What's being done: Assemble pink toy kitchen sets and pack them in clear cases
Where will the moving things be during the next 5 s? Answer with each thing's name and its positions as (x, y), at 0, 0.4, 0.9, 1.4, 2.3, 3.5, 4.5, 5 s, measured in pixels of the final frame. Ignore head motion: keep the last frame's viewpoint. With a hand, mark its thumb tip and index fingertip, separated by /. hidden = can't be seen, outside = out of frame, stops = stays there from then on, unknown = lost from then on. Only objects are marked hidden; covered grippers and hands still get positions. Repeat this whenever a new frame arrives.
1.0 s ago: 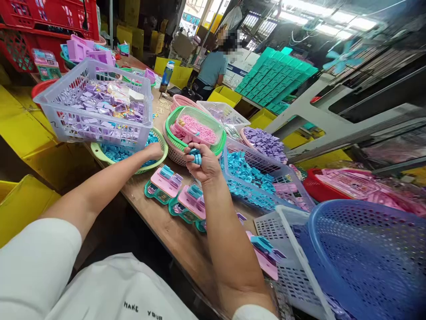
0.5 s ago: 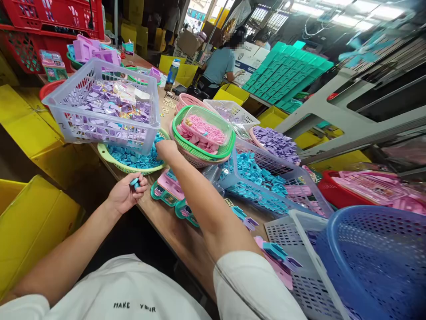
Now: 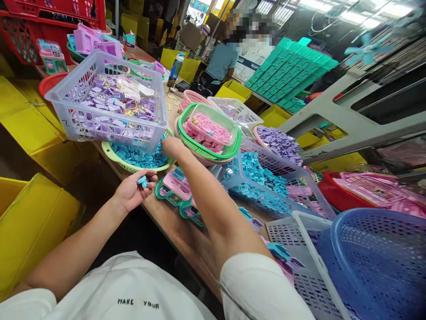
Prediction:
handful of blue plastic discs: (142, 182) (174, 220) (226, 257) (235, 250) (244, 249) (269, 270) (259, 267) (293, 286)
left hand: (146, 171)/(153, 174) (175, 203)/(184, 212) (245, 261)/(238, 258) (234, 258)/(239, 251) (257, 263)/(250, 257) (291, 277)/(288, 274) (272, 264)/(283, 268) (313, 304)/(305, 292)

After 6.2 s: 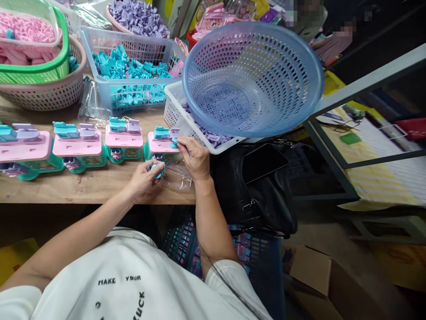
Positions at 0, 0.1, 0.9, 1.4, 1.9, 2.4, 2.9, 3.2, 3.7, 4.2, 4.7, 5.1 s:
handful of blue plastic discs: (157, 169) (157, 170) (157, 168) (146, 171) (125, 171) (125, 172) (127, 167) (125, 166) (127, 176) (128, 163) stops
left hand: (171, 162)/(162, 169) (171, 163)/(163, 169) (168, 161)/(160, 168) (153, 161)/(150, 165) (127, 160)/(133, 160) (128, 160)/(132, 162) (123, 159)/(134, 157) (120, 156)/(133, 153) (128, 167)/(134, 160) (129, 154)/(135, 144) stops
right hand: (179, 143)/(173, 142) (180, 144)/(173, 142) (179, 147)/(172, 145) (160, 159)/(157, 152) (134, 145)/(131, 146) (130, 138)/(138, 144) (131, 139)/(135, 144) (130, 140)/(134, 147) (129, 171)/(127, 166) (133, 137)/(137, 137) (136, 141)/(133, 137) (137, 142)/(136, 138)

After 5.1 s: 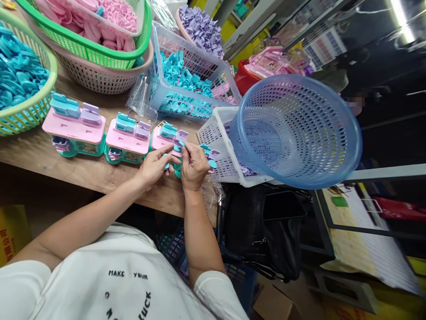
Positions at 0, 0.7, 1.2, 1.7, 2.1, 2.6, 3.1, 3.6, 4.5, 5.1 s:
handful of blue plastic discs: (166, 164) (159, 164) (147, 170) (130, 172) (122, 174) (110, 168) (111, 171) (129, 170) (130, 172) (125, 173)
round blue toy part: hidden hidden hidden (144, 159) hidden hidden hidden (133, 139) (136, 142) (136, 143)
left hand: (173, 156)/(175, 145) (160, 149)/(173, 148) (148, 154)/(162, 149) (134, 162)/(142, 157) (126, 164)/(133, 159) (118, 160)/(123, 152) (116, 158)/(124, 150) (128, 162)/(138, 158) (130, 163)/(136, 162) (126, 165)/(132, 163)
right hand: (183, 148)/(180, 143) (179, 151)/(175, 146) (156, 172)/(154, 168) (143, 158)/(139, 155) (138, 147)/(134, 146) (130, 143)/(126, 147) (136, 150)/(129, 145) (133, 171)/(131, 171) (144, 145)/(142, 142) (142, 145)/(138, 138)

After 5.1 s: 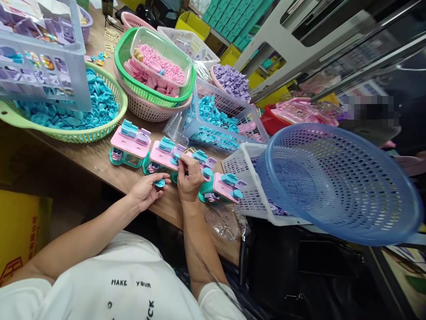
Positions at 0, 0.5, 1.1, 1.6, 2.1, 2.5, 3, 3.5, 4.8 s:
round blue toy part: hidden hidden hidden (165, 170) (156, 168) (142, 151) (143, 154) hidden hidden
left hand: (162, 177)/(168, 176) (162, 176)/(168, 176) (157, 169)/(169, 173) (154, 181)/(161, 171) (136, 162)/(141, 150) (128, 162)/(135, 150) (128, 165)/(134, 150) (128, 165)/(137, 151) (132, 145)/(142, 139)
right hand: (180, 162)/(177, 156) (182, 163)/(175, 157) (183, 169)/(174, 159) (170, 175)/(166, 172) (141, 160)/(139, 162) (140, 147)/(140, 151) (140, 149)/(141, 152) (140, 149)/(141, 153) (143, 146)/(142, 145)

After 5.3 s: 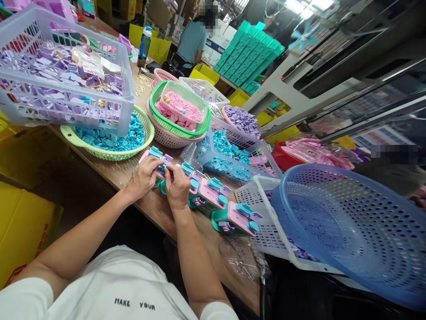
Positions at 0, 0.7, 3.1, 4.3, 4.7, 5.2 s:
handful of pink plastic parts: hidden hidden (175, 116) (175, 108) (173, 102) (171, 104)
left hand: (156, 168)/(167, 163) (155, 170)/(167, 166) (167, 121)/(171, 121) (178, 108)/(177, 100) (175, 103)/(177, 94) (175, 104)/(179, 98)
right hand: (166, 169)/(164, 167) (166, 172)/(162, 169) (179, 130)/(175, 129) (174, 129)/(170, 128) (178, 119)/(177, 120) (182, 130)/(181, 126)

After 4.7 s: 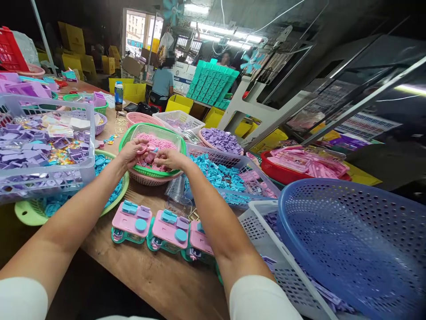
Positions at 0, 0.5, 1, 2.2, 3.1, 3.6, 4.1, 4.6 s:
left hand: (146, 150)/(146, 142) (146, 152)/(148, 146) (148, 153)/(150, 147) (155, 146)/(154, 143) stops
right hand: (154, 162)/(154, 163) (163, 169)/(162, 164) (160, 156)/(161, 159) (161, 138)/(161, 140) (156, 139)/(157, 138) (162, 135)/(161, 131) (162, 133)/(160, 130) (157, 137)/(157, 138)

